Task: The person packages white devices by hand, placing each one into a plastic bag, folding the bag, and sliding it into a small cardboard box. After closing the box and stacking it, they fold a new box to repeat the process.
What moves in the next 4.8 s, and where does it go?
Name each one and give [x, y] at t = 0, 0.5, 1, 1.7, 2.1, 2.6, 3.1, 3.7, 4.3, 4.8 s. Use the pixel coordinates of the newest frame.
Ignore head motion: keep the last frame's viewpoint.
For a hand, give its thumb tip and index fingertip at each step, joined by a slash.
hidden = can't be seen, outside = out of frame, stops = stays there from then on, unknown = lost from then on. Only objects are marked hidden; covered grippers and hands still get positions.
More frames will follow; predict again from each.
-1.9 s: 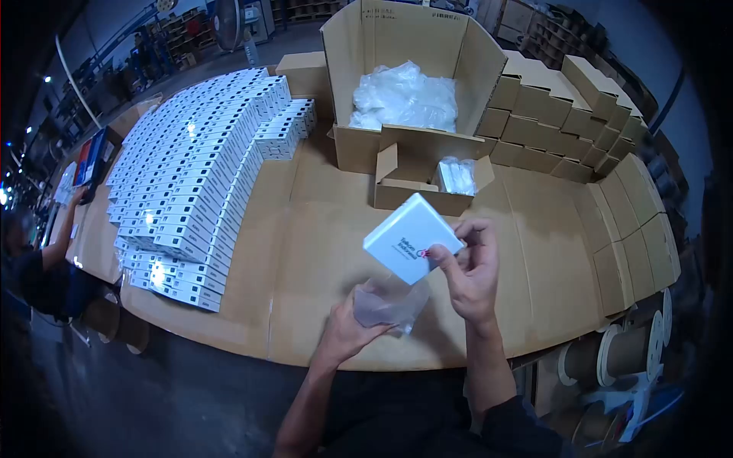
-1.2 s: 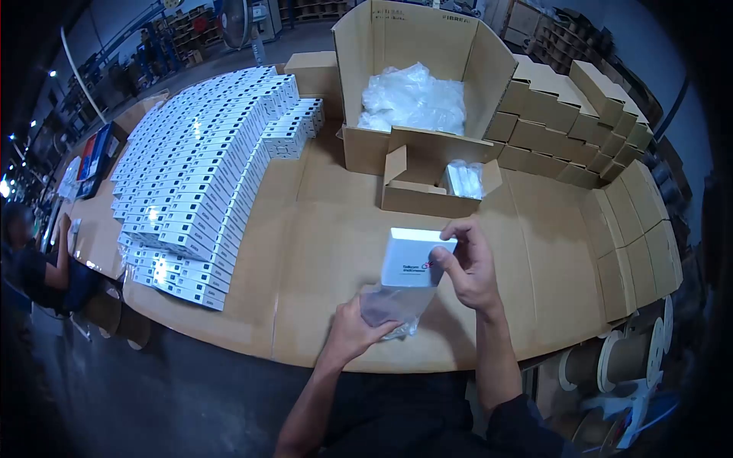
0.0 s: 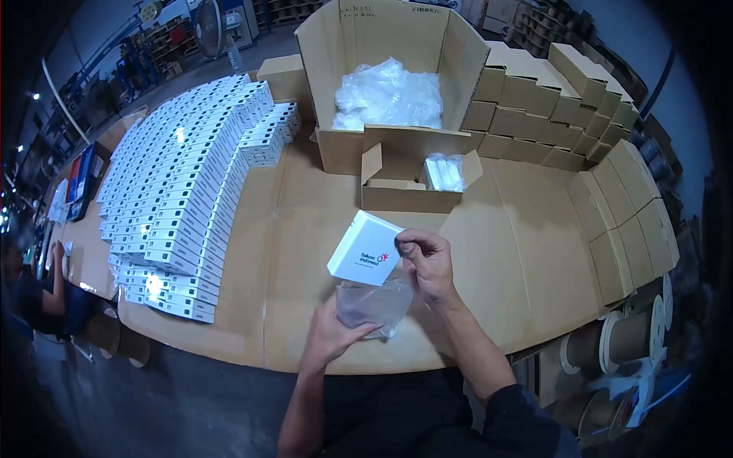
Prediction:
white square device: [368, 250] [380, 264] [382, 256] [360, 276] [361, 272] [366, 287] [370, 289] [372, 295] [386, 268] [442, 153]
clear plastic bag: [374, 306] [366, 308] [368, 304] [363, 312] [364, 302] [369, 283] [369, 285] [370, 295] [384, 269] [442, 151]
left hand: [379, 323]/[363, 297] [373, 318]/[356, 290] [375, 319]/[358, 290] [334, 291]/[346, 280] [330, 286]/[344, 275] [325, 286]/[332, 258] [340, 281]/[353, 281] [329, 280]/[341, 278] [374, 283]/[373, 258] [416, 202]/[414, 176]
right hand: [403, 245]/[397, 235] [405, 251]/[397, 247] [398, 242]/[389, 241] [374, 258]/[364, 253] [390, 278]/[390, 277] [382, 291]/[387, 260] [409, 269]/[399, 267] [387, 303]/[384, 281] [415, 279]/[411, 267] [455, 172]/[464, 170]

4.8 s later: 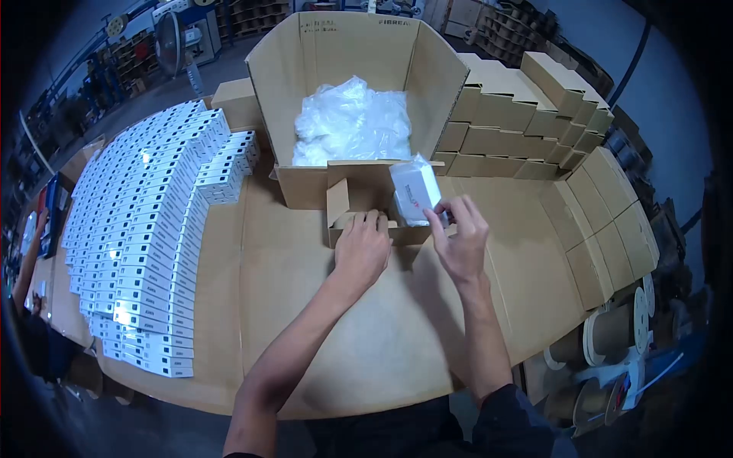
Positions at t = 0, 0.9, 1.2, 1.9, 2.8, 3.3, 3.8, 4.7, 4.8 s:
white square device: [416, 191] [401, 203] stops
clear plastic bag: [416, 189] [401, 200] [398, 200] stops
white square device: hidden hidden hidden [210, 183] [362, 123] [410, 92] [402, 105] [413, 296] [401, 305]
clear plastic bag: hidden hidden hidden hidden hidden [369, 115] [358, 104] [386, 350] [383, 359]
left hand: [388, 241]/[385, 214] [357, 270]/[380, 240] [360, 278]/[374, 239] [218, 209]/[208, 184] [314, 169]/[310, 152] [364, 126]/[353, 120] [312, 75]/[298, 64] [325, 347]/[300, 327] [343, 351]/[344, 341]
right hand: [431, 212]/[441, 210] [398, 215]/[402, 212] [397, 230]/[404, 215] [238, 196]/[233, 159] [371, 143]/[352, 142] [398, 109]/[396, 96] [391, 112]/[395, 126] [429, 297]/[416, 310] [414, 305]/[403, 316]

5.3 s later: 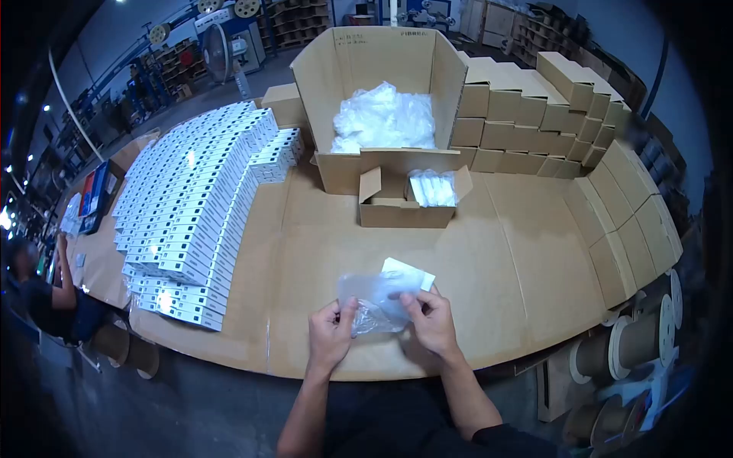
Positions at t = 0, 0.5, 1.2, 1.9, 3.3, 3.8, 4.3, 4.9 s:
white square device: [407, 282] [411, 284] [407, 304] [437, 283] [365, 295] [369, 298] [377, 303] [370, 308]
clear plastic bag: [374, 302] [378, 308] [375, 317] [374, 313] [375, 331] [373, 315] [372, 299] [366, 303]
left hand: [354, 301]/[359, 313] [369, 302]/[364, 273] [355, 284]/[353, 296] [377, 327]/[352, 305] [343, 310]/[355, 298] [339, 306]/[350, 292] [339, 303]/[341, 278] [342, 295]/[358, 295]
right hand: [399, 298]/[393, 293] [399, 305]/[399, 304] [401, 320]/[404, 324] [446, 294]/[445, 273] [373, 275]/[382, 265] [398, 294]/[397, 289] [386, 309]/[396, 280] [392, 307]/[392, 286]

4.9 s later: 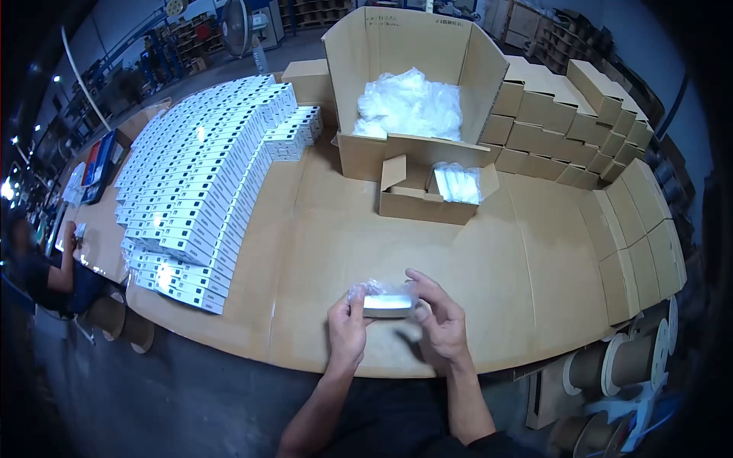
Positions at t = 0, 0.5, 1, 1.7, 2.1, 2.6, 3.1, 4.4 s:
white square device: [387, 305] [393, 311] [396, 313] [443, 165] [440, 175] [439, 190] [429, 182] [433, 181]
clear plastic bag: [384, 299] [388, 307] [393, 314] [443, 163] [440, 173] [439, 187] [428, 181] [433, 181]
left hand: [358, 288]/[373, 289] [362, 295]/[343, 264] [380, 321]/[388, 301] [383, 230]/[395, 194] [382, 226]/[386, 185] [380, 231]/[377, 186] [343, 214]/[335, 175] [287, 174]/[287, 155]
right hand: [413, 306]/[415, 284] [404, 320]/[402, 299] [414, 321]/[409, 302] [448, 185]/[456, 182] [437, 188]/[443, 182] [432, 192]/[437, 192] [402, 174]/[402, 159] [298, 149]/[296, 137]

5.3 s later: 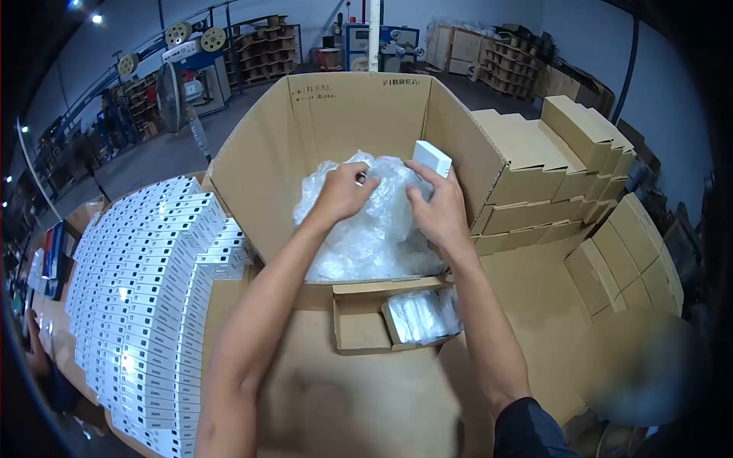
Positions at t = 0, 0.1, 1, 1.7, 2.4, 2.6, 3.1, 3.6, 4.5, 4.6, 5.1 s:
white square device: [431, 167] [425, 169] outside [384, 457] [398, 439] [415, 431] [400, 436] [412, 436] [428, 436] [416, 438] outside
clear plastic bag: [384, 185] [374, 182] outside outside outside [367, 456] outside [369, 457] [375, 456] [367, 456] outside
left hand: [376, 181]/[366, 183] [364, 177]/[363, 182] outside outside outside [301, 455]/[291, 436] outside/[343, 457] [305, 453]/[303, 448] outside/[325, 441] outside/[357, 452] outside
right hand: [410, 187]/[410, 164] [398, 190]/[405, 165] outside outside outside/[384, 457] [405, 448]/[396, 451] [402, 457]/[391, 451] [400, 455]/[395, 450] outside/[408, 453] outside/[404, 455] outside/[468, 445]

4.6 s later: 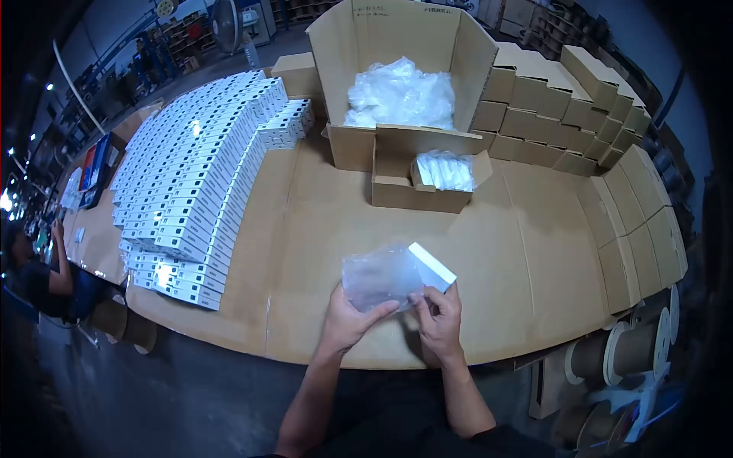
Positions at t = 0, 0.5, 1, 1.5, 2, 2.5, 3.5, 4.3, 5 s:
white square device: [428, 270] [430, 237] [398, 265] [381, 275] [380, 285] [387, 282] [382, 291] [377, 281] [410, 156]
clear plastic bag: [383, 278] [392, 296] [385, 300] [378, 304] [377, 283] [384, 279] [377, 288] [373, 281] [408, 153]
left hand: [394, 303]/[375, 272] [395, 316]/[378, 289] [386, 311]/[371, 285] [351, 287]/[366, 282] [340, 278]/[361, 263] [362, 280]/[362, 258] [346, 270]/[353, 262] [366, 292]/[373, 271] [365, 220]/[374, 177]
right hand: [412, 295]/[416, 292] [442, 250]/[475, 228] [410, 255]/[424, 241] [414, 250]/[415, 241] [417, 272]/[413, 267] [399, 288]/[401, 268] [394, 300]/[389, 280] [407, 297]/[400, 287] [418, 179]/[422, 171]

